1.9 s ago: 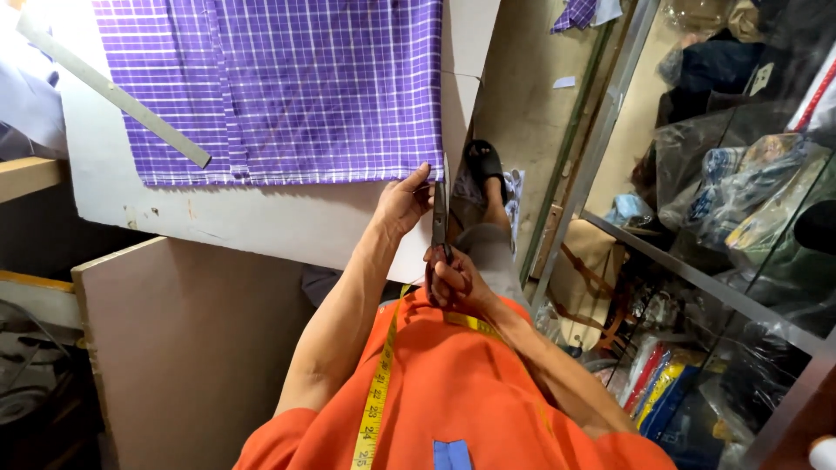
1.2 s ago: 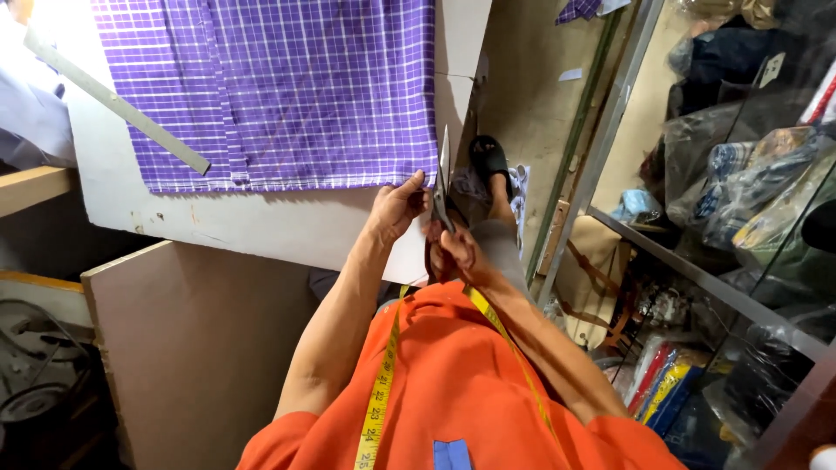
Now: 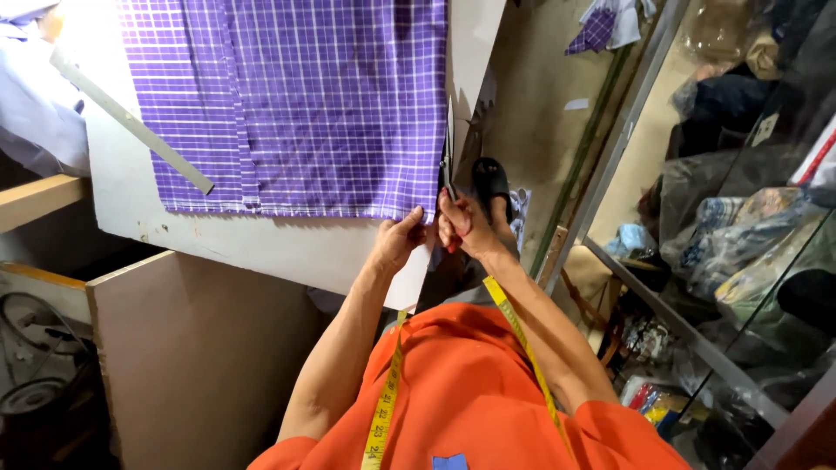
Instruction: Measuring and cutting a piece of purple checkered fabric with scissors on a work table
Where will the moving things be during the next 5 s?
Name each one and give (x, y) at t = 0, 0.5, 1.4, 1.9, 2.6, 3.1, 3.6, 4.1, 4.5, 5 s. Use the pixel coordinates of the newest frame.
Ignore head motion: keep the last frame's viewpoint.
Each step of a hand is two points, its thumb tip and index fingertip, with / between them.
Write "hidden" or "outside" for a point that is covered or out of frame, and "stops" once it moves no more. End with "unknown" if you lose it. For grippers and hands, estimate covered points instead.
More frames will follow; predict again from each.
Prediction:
red-handled scissors: (447, 175) (450, 146) (447, 95) (445, 67) (448, 39) outside outside outside outside outside
purple checkered fabric: (290, 102) (296, 94) (289, 75) (287, 73) (289, 72) (286, 64) (274, 29) (289, 30) (289, 22) (290, 24)
right hand: (443, 197)/(441, 209) (445, 168)/(444, 178) (440, 116)/(443, 136) (437, 84)/(438, 106) (435, 57)/(440, 71) (439, 12)/(446, 34) outside outside outside outside

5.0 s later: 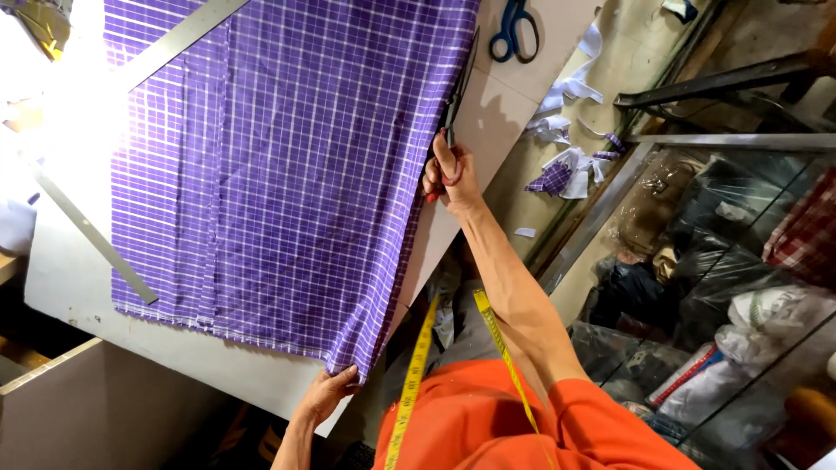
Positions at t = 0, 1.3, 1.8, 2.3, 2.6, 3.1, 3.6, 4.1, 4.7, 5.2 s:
red-handled scissors: (451, 117) (467, 64) (468, 62) (471, 65) (474, 63) (478, 92) (499, 206) (502, 211) (499, 248) (468, 275)
purple checkered fabric: (280, 167) (284, 171) (285, 174) (285, 174) (286, 174) (289, 176) (293, 211) (335, 248) (365, 265) (367, 263)
left hand: (357, 369)/(360, 366) (358, 371)/(360, 367) (359, 371)/(359, 369) (359, 371)/(360, 367) (359, 371)/(359, 369) (361, 371)/(361, 367) (369, 356)/(373, 363) (375, 353)/(381, 356) (373, 350)/(377, 350) (358, 350)/(368, 353)
right hand: (437, 137)/(441, 157) (453, 80)/(457, 103) (453, 75)/(458, 94) (459, 75)/(461, 110) (464, 71)/(466, 99) (472, 104)/(458, 129) (483, 246)/(490, 231) (498, 250)/(505, 238) (508, 288)/(508, 274) (482, 313)/(478, 304)

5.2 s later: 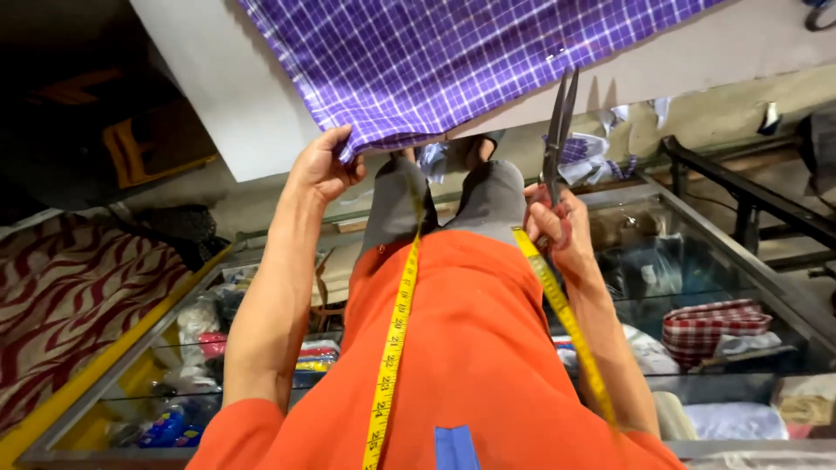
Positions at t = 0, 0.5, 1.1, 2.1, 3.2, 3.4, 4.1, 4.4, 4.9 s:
red-handled scissors: (553, 159) (424, 200) (302, 230) (289, 217) (305, 197) (320, 195) (351, 168) (374, 157) (400, 141)
purple checkered fabric: (438, 52) (363, 28) outside outside outside outside outside outside outside
left hand: (350, 129)/(353, 141) (359, 121)/(352, 136) (352, 131)/(341, 136) (350, 127)/(338, 132) (362, 124)/(359, 130) (360, 124)/(356, 133) (357, 129)/(343, 132) (358, 131)/(346, 131) (348, 115)/(339, 116)
right hand: (532, 201)/(526, 191) (402, 238)/(387, 214) (279, 251)/(263, 241) (266, 234)/(251, 227) (274, 198)/(268, 183) (290, 193)/(275, 189) (321, 169)/(308, 169) (353, 161)/(340, 161) (381, 142)/(370, 139)

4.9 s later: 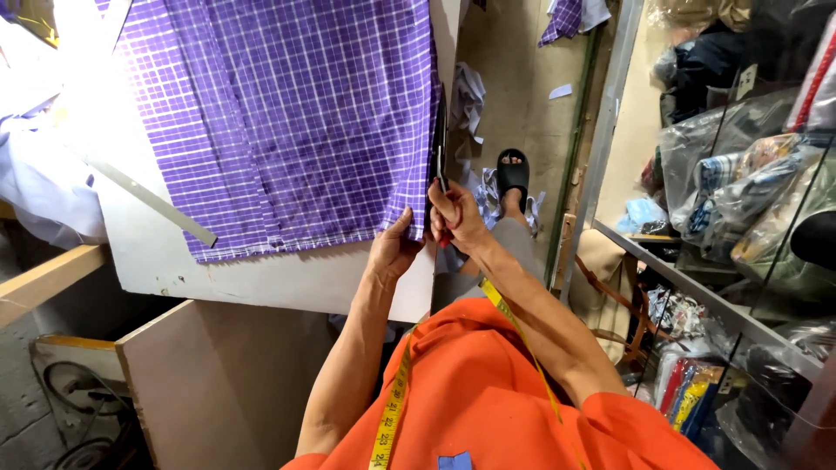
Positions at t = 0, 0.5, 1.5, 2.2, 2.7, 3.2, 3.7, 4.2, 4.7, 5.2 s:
red-handled scissors: (439, 170) (434, 140) (420, 55) outside outside outside outside outside outside outside
purple checkered fabric: (287, 120) (278, 109) outside outside outside outside outside outside stops
left hand: (413, 207)/(413, 215) (401, 211)/(401, 220) (380, 219)/(382, 229) (371, 237)/(374, 242) (362, 245)/(365, 248) (356, 247)/(360, 248) (268, 192)/(279, 190) (294, 231)/(304, 231) (297, 239)/(305, 237) (299, 241)/(307, 238)
right hand: (431, 185)/(431, 195) (424, 152)/(429, 167) (413, 73)/(414, 91) outside/(410, 29) outside outside outside outside outside outside

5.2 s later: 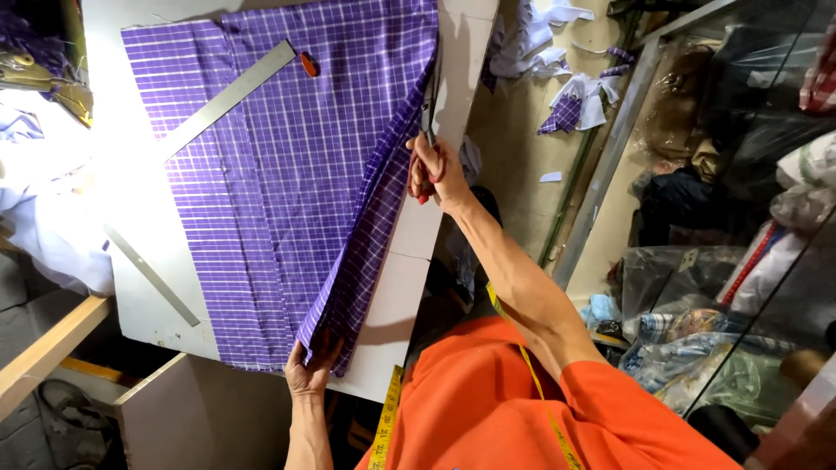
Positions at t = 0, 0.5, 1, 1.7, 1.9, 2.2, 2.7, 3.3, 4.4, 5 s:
red-handled scissors: (428, 124) (430, 102) (427, 95) (428, 90) (424, 92) (423, 94) (426, 85) (428, 75) (417, 58) (416, 59)
purple checkered fabric: (287, 175) (285, 169) (281, 166) (278, 170) (275, 173) (272, 167) (272, 167) (262, 126) stops
left hand: (300, 339)/(306, 332) (301, 341)/(305, 336) (301, 341)/(304, 338) (305, 340)/(307, 344) (310, 337)/(319, 333) (319, 328)/(315, 355) (343, 20)/outside outside outside outside
right hand: (419, 139)/(406, 148) (424, 114)/(407, 126) (422, 108)/(409, 121) (418, 111)/(412, 123) (413, 117)/(412, 128) (411, 131)/(414, 131) (431, 147)/(433, 130) (442, 131)/(442, 118) (423, 114)/(429, 109) (418, 110)/(425, 108)

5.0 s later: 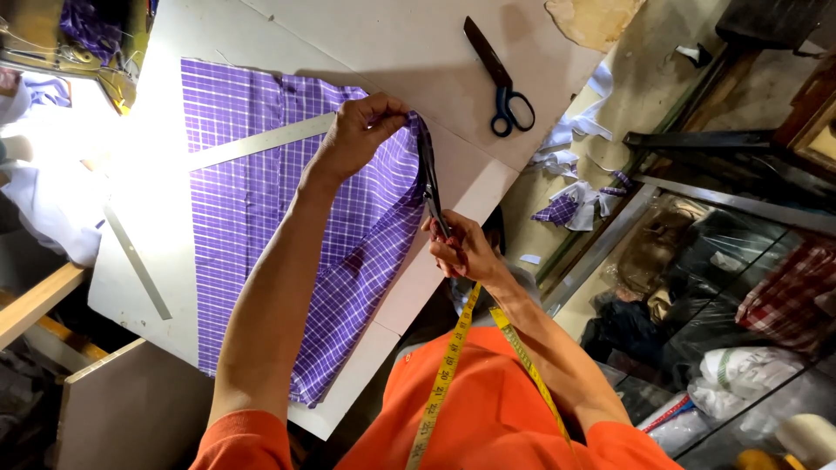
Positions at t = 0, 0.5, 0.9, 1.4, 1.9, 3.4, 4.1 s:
red-handled scissors: (435, 202) (437, 193) (477, 183) (562, 210) (512, 212) (382, 127) (377, 119)
purple checkered fabric: (287, 209) (287, 208) (290, 204) (310, 214) (321, 239) (336, 243) (328, 221)
left hand: (405, 119)/(412, 113) (409, 121)/(415, 116) (419, 114)/(422, 94) (319, 296)/(306, 269) (335, 320)/(330, 315) (266, 286)/(284, 283) (328, 312)/(301, 332)
right hand: (425, 246)/(431, 242) (430, 239)/(434, 235) (458, 231)/(462, 216) (538, 249)/(545, 237) (503, 255)/(510, 243) (396, 151)/(394, 131) (397, 148)/(401, 125)

